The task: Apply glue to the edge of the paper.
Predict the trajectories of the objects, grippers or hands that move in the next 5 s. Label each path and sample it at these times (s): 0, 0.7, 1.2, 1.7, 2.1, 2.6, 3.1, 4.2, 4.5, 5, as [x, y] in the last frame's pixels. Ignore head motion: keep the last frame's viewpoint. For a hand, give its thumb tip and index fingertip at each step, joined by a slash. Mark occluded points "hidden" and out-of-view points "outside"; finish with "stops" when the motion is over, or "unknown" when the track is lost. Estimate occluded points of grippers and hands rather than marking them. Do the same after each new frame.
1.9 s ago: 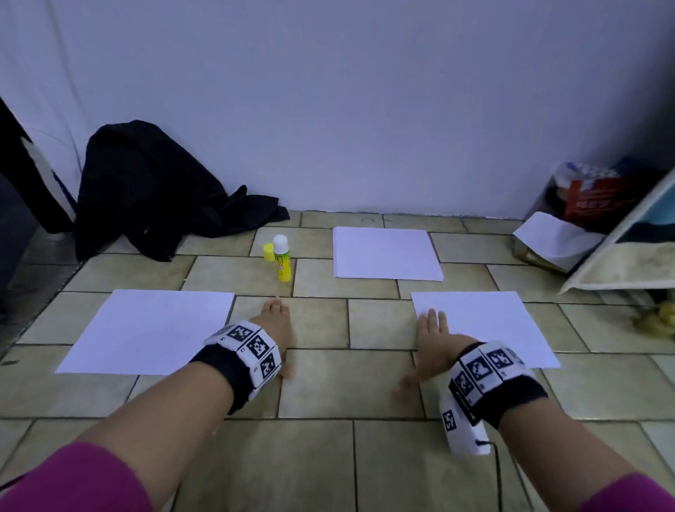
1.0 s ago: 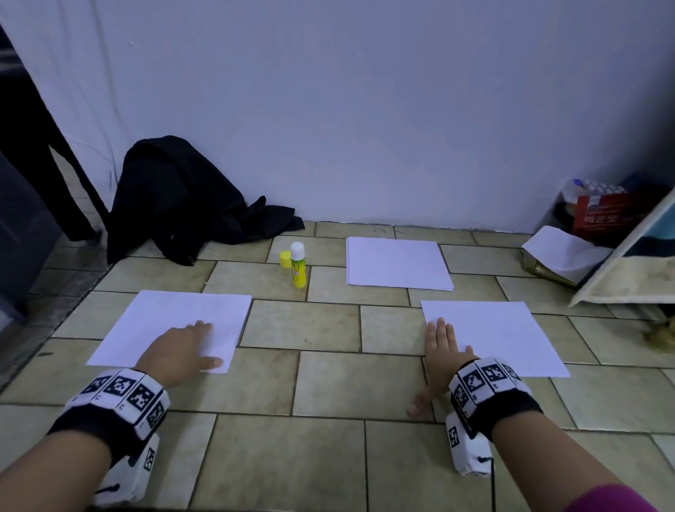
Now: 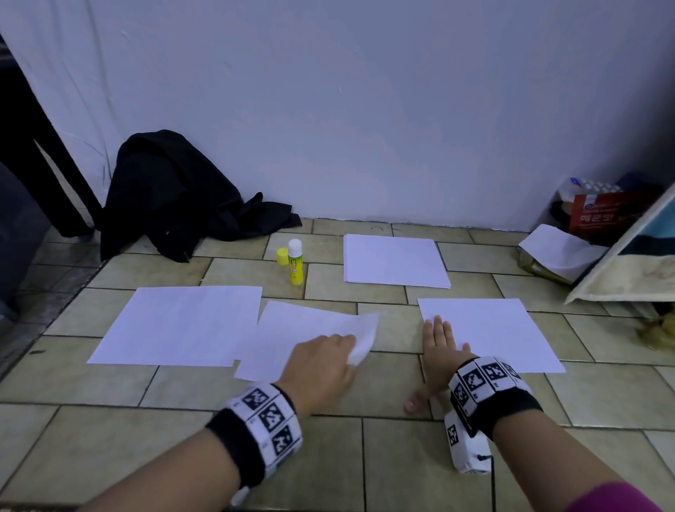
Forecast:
yellow glue stick: [296, 263] [296, 263] [296, 262] [348, 272] [384, 278] [393, 310] [417, 301] [373, 309] [402, 341] [417, 308]
white paper sheet: [304, 338] [330, 348] [329, 349] [329, 349] [337, 339] [336, 338] [335, 349] [342, 351] [341, 352] [330, 346]
left hand: [353, 358]/[349, 337] [340, 376]/[347, 331] [339, 378]/[341, 339] [341, 377]/[348, 333] [357, 362]/[351, 319] [356, 362]/[350, 319] [325, 356]/[327, 323] [335, 365]/[334, 324] [330, 352]/[338, 321] [336, 361]/[324, 322]
right hand: [405, 410]/[431, 320] [382, 309]/[403, 297] [293, 270]/[298, 251] [342, 277]/[339, 259] [376, 287]/[382, 274] [388, 319]/[390, 304] [410, 307]/[419, 301] [373, 315]/[368, 301] [400, 347]/[394, 332] [413, 314]/[416, 305]

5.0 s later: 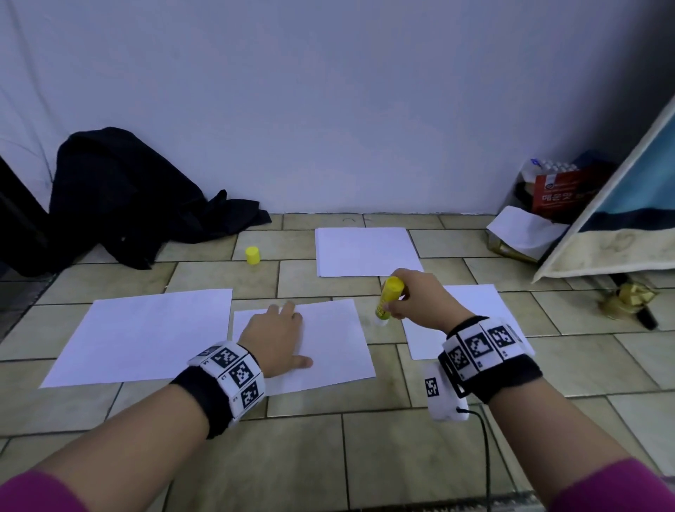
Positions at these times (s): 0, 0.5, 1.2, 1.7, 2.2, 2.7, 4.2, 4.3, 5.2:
yellow glue stick: [389, 299] [350, 285] [383, 317] [354, 278] [317, 278] [365, 321] [267, 262] stops
white paper sheet: [306, 344] [305, 347] [303, 355] [316, 361] [312, 356] [321, 357] [309, 327] stops
left hand: [312, 359]/[298, 320] [312, 360]/[326, 327] [290, 351]/[327, 331] [307, 358]/[306, 328] [315, 360]/[303, 327] [284, 335]/[303, 323] [291, 366]/[278, 307] [289, 364]/[280, 306] [295, 374]/[279, 307]
right hand: [386, 305]/[389, 296] [346, 289]/[349, 277] [380, 320]/[381, 309] [348, 282]/[354, 273] [315, 282]/[319, 270] [364, 326]/[356, 313] [265, 268]/[271, 254] [263, 267]/[268, 253] [419, 362]/[441, 299]

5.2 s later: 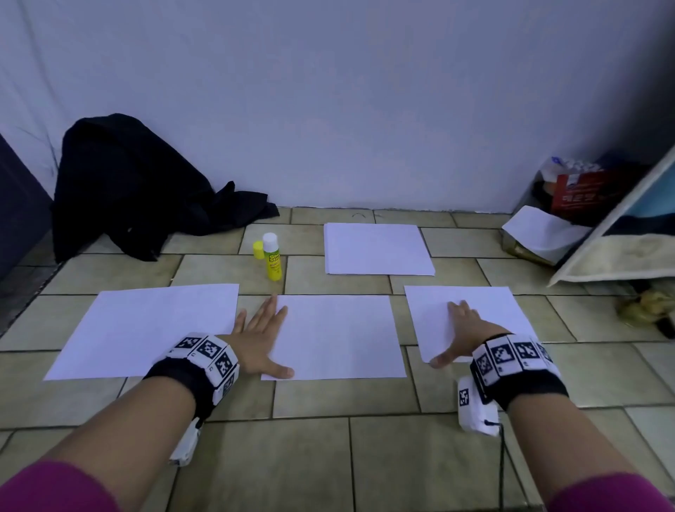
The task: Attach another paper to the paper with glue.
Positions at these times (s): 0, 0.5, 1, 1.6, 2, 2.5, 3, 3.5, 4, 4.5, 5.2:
white paper sheet: [471, 320] [465, 308] [417, 283] [358, 315] [357, 318] [355, 320] [354, 321] [353, 322] [344, 331] stops
left hand: [304, 377]/[287, 305] [301, 366]/[287, 305] [304, 381]/[293, 304] [317, 381]/[289, 305] [304, 377]/[290, 305] [302, 378]/[289, 306] [303, 379]/[289, 305] [303, 373]/[293, 305] [294, 378]/[279, 297] [293, 379]/[275, 297] [294, 374]/[273, 304]
right hand: [430, 366]/[453, 301] [451, 320]/[460, 309] [409, 303]/[412, 277] [330, 330]/[336, 311] [326, 336]/[334, 316] [322, 338]/[333, 315] [322, 342]/[334, 315] [304, 352]/[325, 306] [303, 356]/[318, 327] [304, 358]/[315, 330] [306, 355]/[310, 329]

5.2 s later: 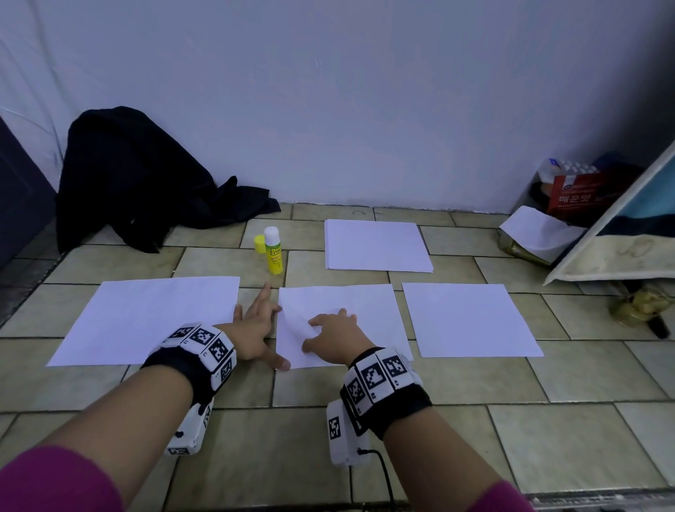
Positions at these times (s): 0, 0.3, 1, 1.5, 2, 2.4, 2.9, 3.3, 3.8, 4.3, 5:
white paper sheet: [342, 324] [342, 324] [342, 324] [343, 325] [337, 327] [340, 327] [319, 358] [324, 355] [329, 355] [333, 338] [325, 333]
left hand: [293, 365]/[273, 297] [295, 365]/[271, 295] [289, 353]/[285, 295] [291, 358]/[282, 296] [293, 357]/[281, 295] [296, 329]/[278, 300] [304, 344]/[289, 327] [295, 350]/[281, 298] [296, 348]/[281, 296] [287, 337]/[287, 327] [285, 353]/[267, 297]
right hand: [306, 347]/[310, 322] [304, 348]/[309, 322] [304, 349]/[311, 321] [303, 345]/[308, 306] [354, 320]/[368, 284] [369, 321]/[379, 295] [330, 339]/[337, 316] [287, 347]/[291, 300] [343, 335]/[355, 291] [292, 340]/[309, 319] [319, 337]/[325, 297]

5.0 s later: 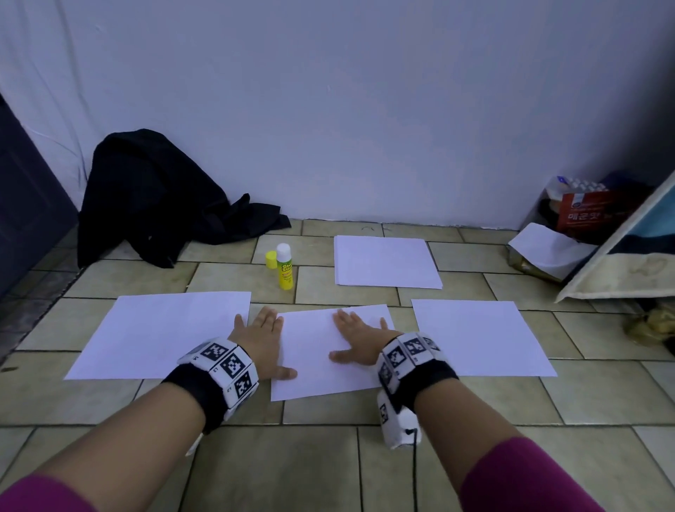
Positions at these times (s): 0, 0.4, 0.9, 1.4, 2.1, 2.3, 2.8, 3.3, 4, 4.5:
white paper sheet: [335, 349] [334, 349] [333, 381] [335, 373] [345, 349] [344, 346] [345, 348] [346, 346] [388, 278] [393, 250]
left hand: [295, 369]/[277, 313] [300, 360]/[275, 317] [310, 349]/[309, 341] [299, 354]/[290, 313] [301, 356]/[297, 332] [297, 369]/[293, 311] [294, 378]/[292, 311] [291, 383]/[291, 311] [295, 377]/[293, 311] [294, 378]/[302, 306]
right hand: [329, 353]/[335, 313] [360, 353]/[380, 313] [316, 351]/[332, 323] [312, 349]/[311, 312] [334, 342]/[333, 317] [318, 355]/[314, 316] [377, 372]/[400, 306] [383, 339]/[400, 291] [434, 301]/[425, 277] [438, 262]/[426, 248]

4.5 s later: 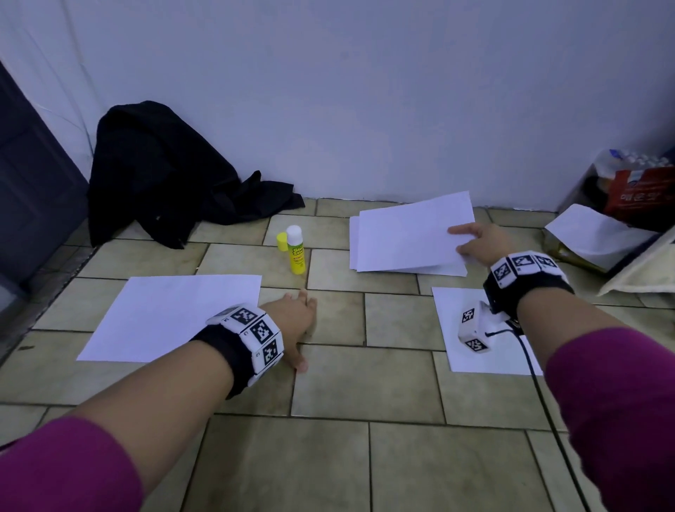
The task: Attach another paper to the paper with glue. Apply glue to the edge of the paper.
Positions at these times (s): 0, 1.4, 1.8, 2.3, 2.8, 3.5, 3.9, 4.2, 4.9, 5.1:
yellow glue stick: [296, 250] [296, 250] [296, 250] [296, 250] [296, 250] [296, 250] [296, 250] [296, 250] [389, 274] [398, 270]
white paper sheet: [179, 315] [179, 315] [179, 315] [180, 315] [204, 291] [330, 345] [326, 338] [325, 339] [330, 333] [335, 328]
left hand: [303, 368]/[314, 292] [299, 370]/[309, 294] [302, 367]/[309, 295] [244, 335]/[208, 289] [180, 309]/[185, 302] [366, 368]/[347, 350] [341, 378]/[349, 319] [340, 378]/[345, 325] [348, 371]/[350, 313] [361, 362]/[351, 307]
right hand: [463, 248]/[451, 232] [410, 337]/[436, 284] [421, 407]/[443, 310] [421, 406]/[443, 310] [419, 404]/[442, 308] [419, 367]/[439, 304] [352, 274]/[364, 273] [295, 254]/[306, 235] [376, 277]/[382, 261] [391, 278]/[395, 253]

